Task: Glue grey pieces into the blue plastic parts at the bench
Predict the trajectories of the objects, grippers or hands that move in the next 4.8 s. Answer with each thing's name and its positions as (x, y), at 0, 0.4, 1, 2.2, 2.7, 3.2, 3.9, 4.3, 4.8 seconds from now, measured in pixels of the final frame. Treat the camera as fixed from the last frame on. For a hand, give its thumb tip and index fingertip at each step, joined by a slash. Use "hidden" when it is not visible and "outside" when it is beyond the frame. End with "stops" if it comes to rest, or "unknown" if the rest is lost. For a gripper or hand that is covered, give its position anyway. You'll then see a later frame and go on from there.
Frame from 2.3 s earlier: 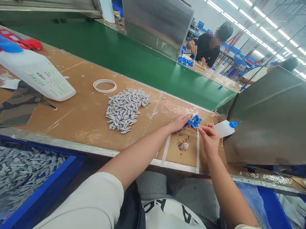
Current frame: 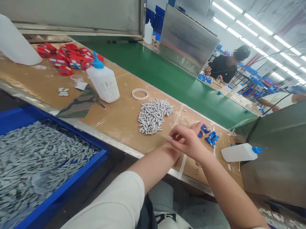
blue plastic part: hidden (201, 138) (207, 137) (197, 132) hidden hidden hidden hidden hidden
small grey piece: (169, 138) (207, 160) (217, 149) hidden hidden hidden hidden hidden hidden
small grey piece: hidden hidden hidden hidden hidden (202, 134) (203, 161) (220, 143) (211, 141)
left hand: (204, 122)/(206, 129) (214, 127)/(210, 131) (209, 129)/(204, 140) (200, 120)/(199, 122) unknown
right hand: (167, 141)/(168, 139) (209, 161)/(210, 162) (218, 150)/(216, 149) (210, 139)/(213, 144) (161, 130)/(163, 131) (202, 136)/(203, 135) (208, 163)/(203, 163) (222, 144)/(218, 144) (212, 142)/(208, 142)

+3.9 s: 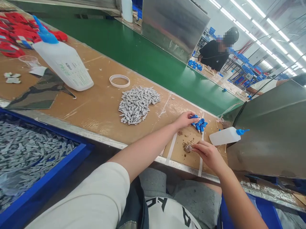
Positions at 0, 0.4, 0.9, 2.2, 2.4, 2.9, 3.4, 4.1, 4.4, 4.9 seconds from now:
small grey piece: (190, 147) (206, 129) (198, 128) hidden hidden (195, 131) (195, 132) (199, 130) (201, 130) (201, 128)
left hand: (201, 120)/(196, 117) (202, 118)/(197, 125) (197, 121)/(196, 125) (196, 121)/(192, 125) (198, 122)/(191, 127) (198, 123)/(189, 128) (198, 126)/(190, 130) (199, 127)/(189, 131) (200, 132)/(197, 130) (196, 129)/(198, 127)
right hand: (194, 148)/(190, 149) (208, 129)/(204, 130) (199, 129)/(196, 128) (196, 128)/(196, 135) (196, 130)/(195, 136) (195, 131)/(195, 137) (193, 133)/(192, 138) (193, 133)/(192, 139) (203, 130)/(198, 135) (204, 130)/(200, 136)

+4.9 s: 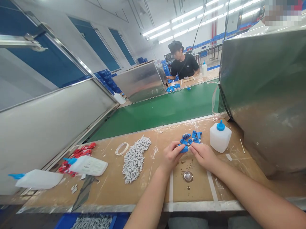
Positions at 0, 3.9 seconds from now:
left hand: (184, 150)/(185, 147) outside
right hand: (190, 147)/(194, 154) outside

